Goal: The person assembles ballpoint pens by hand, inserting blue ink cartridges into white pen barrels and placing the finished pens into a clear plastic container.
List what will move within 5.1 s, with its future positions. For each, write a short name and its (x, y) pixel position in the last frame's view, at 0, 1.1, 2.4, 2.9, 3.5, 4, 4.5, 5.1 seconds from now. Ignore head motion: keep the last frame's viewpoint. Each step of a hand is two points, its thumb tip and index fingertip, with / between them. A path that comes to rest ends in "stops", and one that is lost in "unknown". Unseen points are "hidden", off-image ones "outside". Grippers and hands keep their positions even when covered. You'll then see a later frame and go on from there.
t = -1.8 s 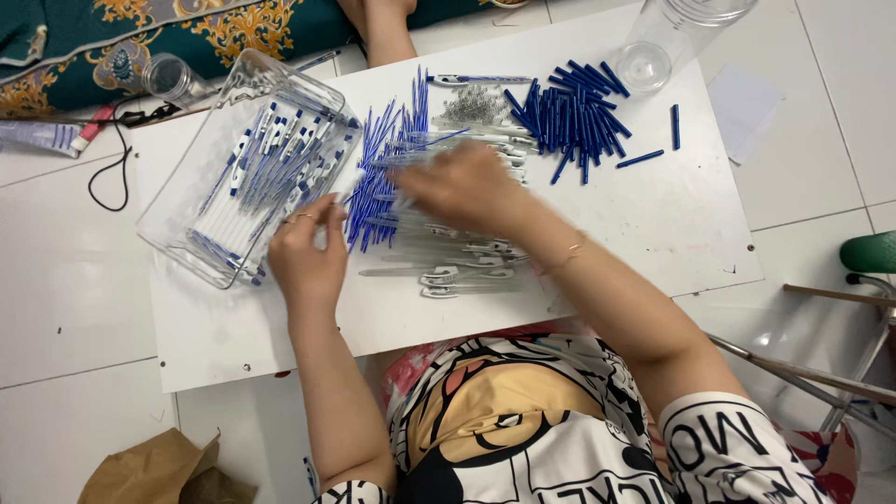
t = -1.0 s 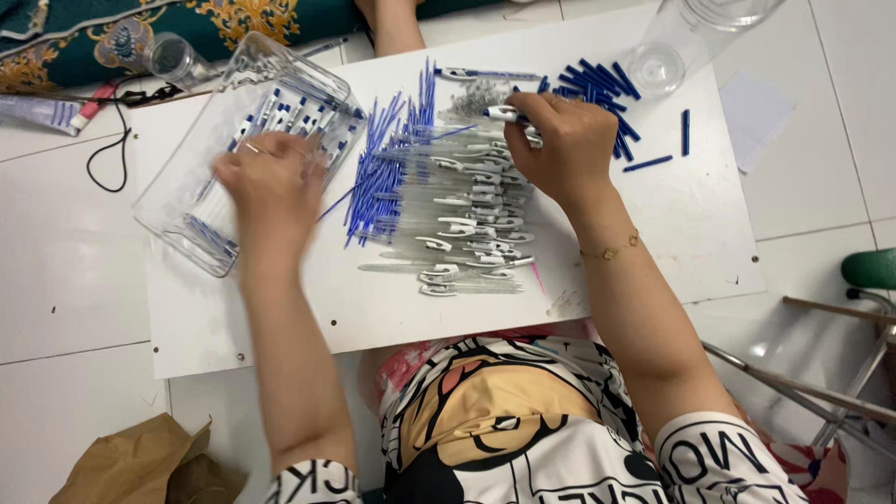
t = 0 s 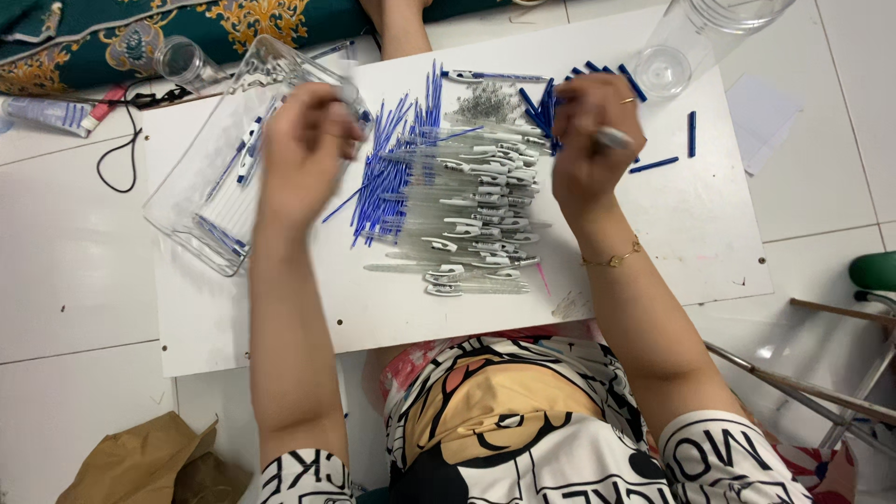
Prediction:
white and blue ballpoint pen: (609, 137) (521, 159) (568, 115) (529, 149) (573, 118) (554, 127) (529, 151) (517, 165)
white and blue ballpoint pen: (340, 106) (450, 127) (450, 147) (453, 127) (457, 134) (458, 147) (453, 150) (457, 138)
dark blue pen insert: hidden hidden (471, 97) (466, 94) (476, 96) (475, 115) (472, 116) (468, 109)
left hand: (343, 105)/(350, 103) (449, 130)/(477, 119) (446, 144)/(468, 148) (450, 142)/(443, 155) (449, 145)/(474, 143) (450, 151)/(475, 152) (449, 149)/(466, 149) (452, 152)/(468, 150)
right hand: (594, 96)/(558, 101) (475, 140)/(484, 144) (546, 85)/(514, 112) (486, 128)/(480, 128) (548, 83)/(534, 107) (543, 90)/(511, 124) (490, 134)/(491, 142) (479, 145)/(489, 156)

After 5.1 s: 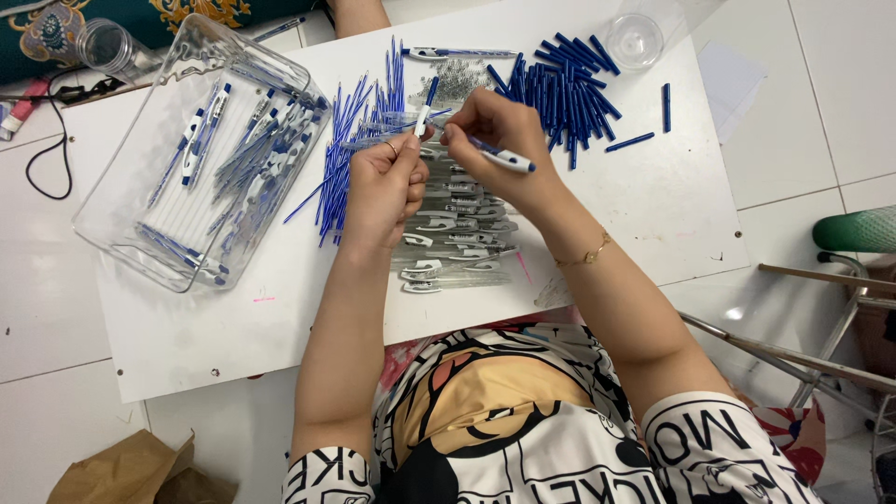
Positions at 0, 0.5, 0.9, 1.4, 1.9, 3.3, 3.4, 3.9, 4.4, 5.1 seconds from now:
white and blue ballpoint pen: (487, 150) (517, 140) (510, 86) (578, 70) (501, 110) (551, 56) (547, 59) (559, 53) (372, 189) (498, 88)
white and blue ballpoint pen: (421, 123) (424, 122) (445, 143) (436, 138) (453, 117) (442, 70) (445, 72) (426, 71) (275, 157) (410, 207)
thin blue ink cartridge: hidden hidden hidden hidden hidden (488, 72) (487, 74) (505, 64) hidden hidden
dark blue pen insert: (431, 91) (445, 84) (480, 100) hidden hidden hidden hidden hidden hidden hidden
left hand: (418, 139)/(434, 135) (416, 137)/(438, 131) (439, 152)/(465, 143) (433, 144)/(456, 134) (409, 130)/(459, 115) (459, 83)/(450, 72) (455, 80)/(452, 81) (435, 80)/(432, 61) (276, 179)/(280, 172) (410, 224)/(417, 206)
right hand: (445, 131)/(457, 142) (469, 108)/(474, 120) (470, 90)/(475, 111) (576, 75)/(594, 100) (469, 86)/(449, 119) (533, 63)/(528, 75) (532, 64)/(523, 75) (548, 56)/(556, 83) (386, 172)/(382, 178) (456, 95)/(493, 97)

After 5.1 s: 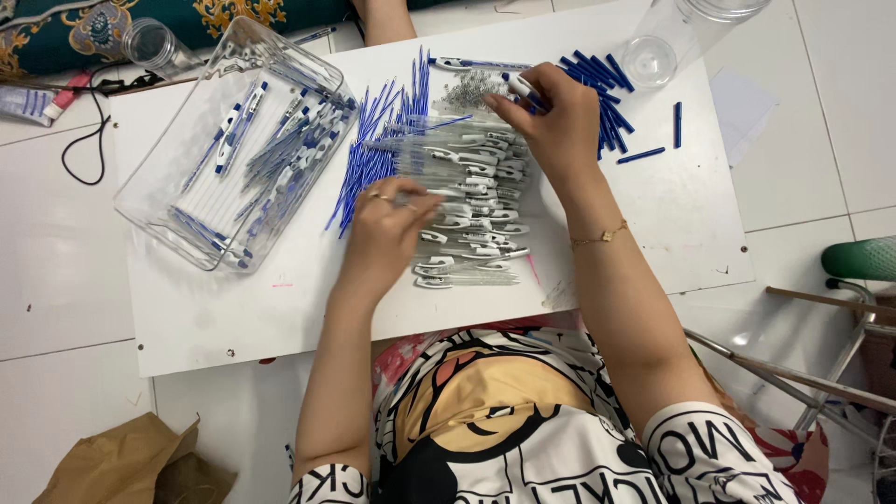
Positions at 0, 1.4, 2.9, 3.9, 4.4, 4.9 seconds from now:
white and blue ballpoint pen: (525, 91) (619, 56) (559, 127) (594, 69) (531, 118) (516, 144)
white and blue ballpoint pen: hidden (169, 131) (451, 118) (487, 158) (442, 136) (438, 124)
dark blue pen insert: hidden hidden hidden (515, 119) (452, 89) (446, 81)
left hand: (433, 217)/(441, 199) (150, 161)/(159, 141) (441, 128)/(456, 151) (473, 170)/(481, 192) (434, 139)/(445, 156) (437, 140)/(444, 168)
right hand: (485, 96)/(520, 100) (609, 28)/(549, 83) (502, 115)/(492, 122) (565, 50)/(559, 117) (487, 105)/(485, 119) (469, 121)/(470, 128)

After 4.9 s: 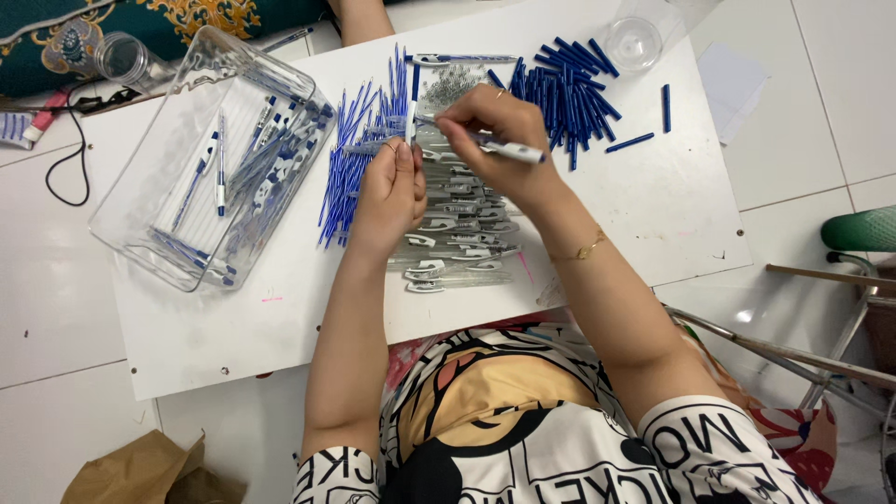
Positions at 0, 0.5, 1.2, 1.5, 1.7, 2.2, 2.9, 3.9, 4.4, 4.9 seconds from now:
white and blue ballpoint pen: (490, 143) (537, 87) (551, 79) (485, 125) (480, 131) (444, 190) (605, 51) (527, 92) (549, 55) (579, 49)
white and blue ballpoint pen: (410, 126) (441, 144) (435, 134) (415, 133) (413, 132) (407, 122) (457, 154) (421, 104) (432, 56) (393, 83)
thin blue ink cartridge: hidden hidden hidden hidden hidden hidden hidden (468, 105) (492, 80) (514, 69)
dark blue pen insert: (414, 81) (455, 91) (443, 85) (417, 84) (414, 82) (409, 74) hidden hidden hidden hidden
left hand: (410, 143)/(419, 171) (434, 152)/(451, 177) (427, 147)/(443, 164) (406, 137)/(421, 152) (402, 138)/(419, 155) (395, 138)/(419, 163) (448, 162)/(460, 183) (413, 113)/(416, 104) (453, 78)/(439, 60) (395, 91)/(397, 91)
right hand: (440, 123)/(441, 129) (515, 66)/(472, 103) (581, 35)/(491, 66) (450, 113)/(445, 115) (445, 118)/(437, 113) (422, 153)/(423, 148) (557, 33)/(549, 61) (492, 91)/(493, 94) (525, 56)/(525, 71) (555, 37)/(548, 59)

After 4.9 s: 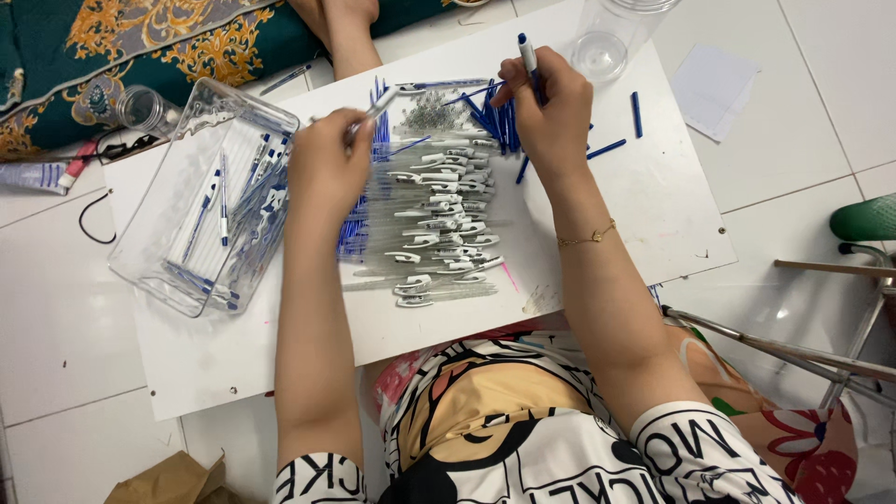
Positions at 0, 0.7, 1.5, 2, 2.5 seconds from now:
white and blue ballpoint pen: (532, 70) (500, 90) (467, 110) (462, 113) (461, 116)
white and blue ballpoint pen: (367, 116) (285, 239) (413, 199) hidden hidden
left hand: (368, 123)/(372, 123) (279, 246)/(289, 241) (410, 218)/(419, 194) (228, 194)/(201, 184) (259, 168)/(245, 167)
right hand: (507, 62)/(504, 82) (334, 246)/(311, 231) (464, 106)/(454, 103) (461, 106)/(451, 107) (462, 112)/(450, 113)

